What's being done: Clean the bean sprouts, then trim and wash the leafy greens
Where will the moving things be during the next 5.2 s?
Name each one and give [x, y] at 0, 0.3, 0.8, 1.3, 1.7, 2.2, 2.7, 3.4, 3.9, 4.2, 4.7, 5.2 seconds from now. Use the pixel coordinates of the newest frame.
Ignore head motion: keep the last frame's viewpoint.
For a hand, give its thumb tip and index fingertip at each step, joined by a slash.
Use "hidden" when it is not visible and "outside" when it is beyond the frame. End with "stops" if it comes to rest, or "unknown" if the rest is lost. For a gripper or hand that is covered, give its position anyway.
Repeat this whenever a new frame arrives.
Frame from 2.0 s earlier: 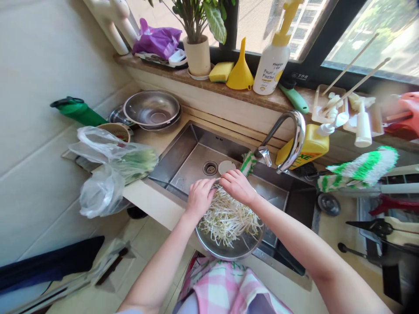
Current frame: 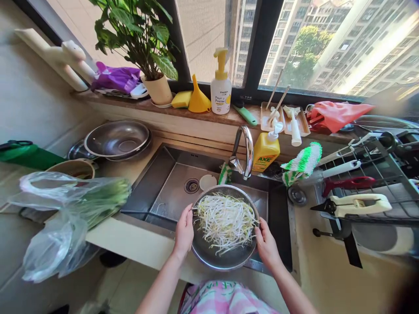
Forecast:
shallow steel bowl: [225, 228] [224, 226] [211, 238] stops
pile of bean sprouts: [225, 222] [224, 221] [212, 232] [211, 232] [210, 230] [208, 224] [210, 223] [211, 224] [213, 225] [212, 223] [212, 223] [216, 230]
left hand: [191, 211]/[193, 205] [187, 215]/[189, 208] [181, 218]/[184, 212] [178, 220]/[181, 210] [189, 227]/[192, 212] [237, 254]/[233, 236] [224, 240]/[226, 240] [225, 232]/[225, 234] [227, 233]/[227, 239] [232, 244]/[232, 250] [233, 245]/[233, 254] [217, 221]/[218, 213]
right hand: [256, 227]/[254, 216] [255, 230]/[254, 218] [245, 238]/[241, 228] [239, 237]/[237, 230] [228, 231]/[228, 231] [234, 233]/[235, 239] [233, 228]/[236, 235] [228, 220]/[228, 224] [233, 223]/[233, 225] [231, 233]/[226, 232] [233, 235]/[234, 236] [242, 223]/[243, 224]

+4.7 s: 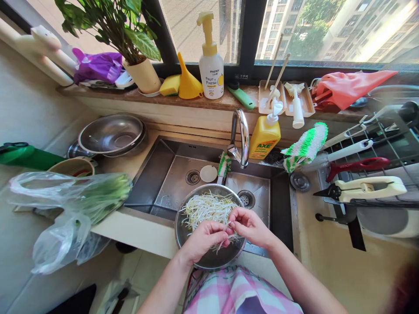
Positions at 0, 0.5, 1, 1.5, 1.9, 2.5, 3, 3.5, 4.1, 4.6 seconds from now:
pile of bean sprouts: [209, 214] [213, 220] [213, 220] [203, 218] [205, 226] [204, 225] [202, 220] [206, 218] [211, 225] [210, 225]
left hand: [230, 235]/[231, 243] [213, 211]/[215, 204] [168, 211]/[172, 205] [218, 256]/[226, 246] [197, 239]/[203, 231] [199, 227]/[203, 217] [210, 232]/[213, 231] [217, 242]/[217, 248] [205, 214]/[206, 211] [204, 208]/[205, 209]
right hand: [229, 225]/[231, 226] [239, 212]/[241, 213] [264, 204]/[263, 205] [214, 220]/[211, 222] [205, 218]/[208, 218] [204, 215]/[205, 217] [211, 227]/[210, 229] [237, 222]/[234, 225] [214, 207]/[215, 208] [216, 202]/[216, 204]

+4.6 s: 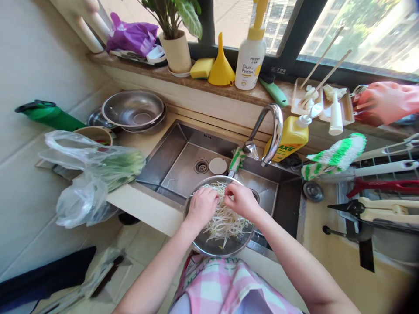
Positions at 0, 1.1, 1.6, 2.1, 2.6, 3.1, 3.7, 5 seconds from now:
pile of bean sprouts: [222, 215] [233, 209] [229, 207] [223, 212] [221, 216] [226, 221] [225, 211] [224, 207]
left hand: [217, 198]/[217, 200] [239, 211]/[239, 216] [243, 237]/[243, 244] [217, 216]/[219, 212] [215, 217]/[218, 215] [232, 209]/[234, 207] [218, 218]/[219, 221] [224, 223]/[228, 216]
right hand: [230, 194]/[229, 196] [250, 205]/[246, 206] [258, 225]/[256, 229] [243, 205]/[239, 204] [222, 204]/[225, 207] [235, 202]/[233, 205] [250, 206]/[252, 210] [236, 218]/[234, 222]

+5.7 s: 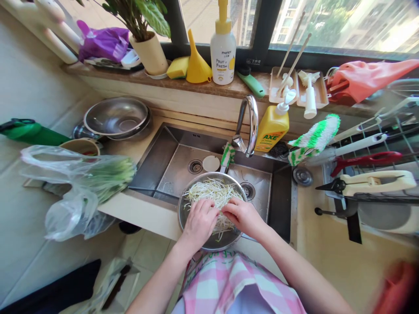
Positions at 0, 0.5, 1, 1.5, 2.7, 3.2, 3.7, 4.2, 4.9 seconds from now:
left hand: [217, 214]/[219, 213] [218, 221]/[219, 218] [217, 218]/[218, 219] [217, 224]/[220, 221] [214, 225]/[219, 223] [233, 229]/[236, 215] [217, 213]/[215, 202] [215, 218]/[216, 208] [209, 213]/[212, 210]
right hand: [226, 213]/[223, 214] [258, 200]/[253, 193] [228, 219]/[227, 222] [249, 213]/[246, 214] [235, 222]/[232, 224] [263, 203]/[260, 202] [220, 194]/[215, 195] [224, 199]/[224, 202] [222, 198]/[220, 201]

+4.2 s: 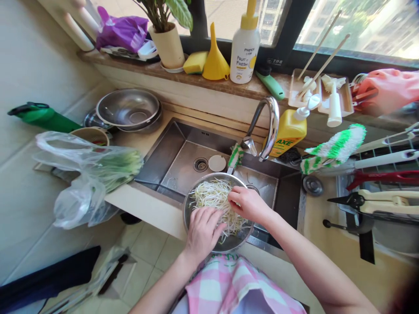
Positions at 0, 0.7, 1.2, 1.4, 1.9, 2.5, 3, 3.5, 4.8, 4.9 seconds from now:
pile of bean sprouts: [218, 204] [219, 207] [218, 209] [219, 207] [218, 202] [219, 205] [221, 214] [222, 215] [219, 209] [219, 209]
left hand: [222, 221]/[223, 211] [216, 215]/[220, 212] [210, 211]/[211, 209] [215, 212]/[218, 205] [221, 220]/[223, 219] [222, 217]/[224, 213] [222, 198]/[221, 199] [224, 196]/[226, 193] [281, 217]/[284, 213] [274, 223]/[276, 224]
right hand: [232, 202]/[232, 205] [231, 201]/[228, 204] [228, 200]/[227, 202] [231, 208]/[229, 209] [237, 224]/[234, 228] [238, 201]/[233, 200] [228, 197]/[226, 199] [230, 196]/[227, 197] [278, 210]/[279, 209] [273, 207]/[274, 208]

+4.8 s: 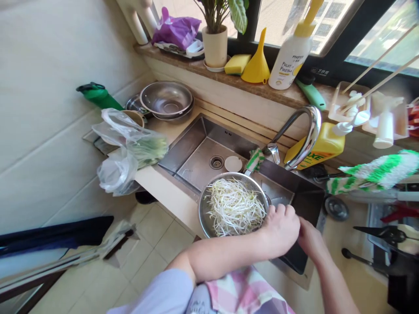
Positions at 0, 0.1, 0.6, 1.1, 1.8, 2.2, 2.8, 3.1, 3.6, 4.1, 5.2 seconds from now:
shallow steel bowl: [234, 209] [234, 209] [234, 209] [234, 209] [234, 209] [234, 209] [234, 209] [234, 209] [235, 214] [229, 216] [225, 206]
pile of bean sprouts: [235, 208] [235, 208] [232, 210] [233, 212] [233, 212] [233, 209] [237, 203] [238, 206] [236, 210] [230, 211] [225, 201]
left hand: [301, 231]/[304, 228] [293, 236]/[294, 237] [219, 213]/[222, 205] [218, 211]/[224, 202] [219, 207]/[223, 201] [229, 209]/[234, 196] [245, 229]/[245, 233] [233, 220]/[236, 212] [230, 206]/[231, 195] [211, 209]/[208, 201] [206, 215]/[202, 206]
right hand: [296, 224]/[295, 224] [289, 219]/[289, 221] [240, 204]/[235, 205] [230, 201]/[230, 202] [231, 196]/[232, 197] [239, 206]/[235, 205] [262, 228]/[261, 232] [287, 228]/[286, 227] [260, 227]/[260, 212] [280, 228]/[273, 224] [272, 194]/[273, 198]

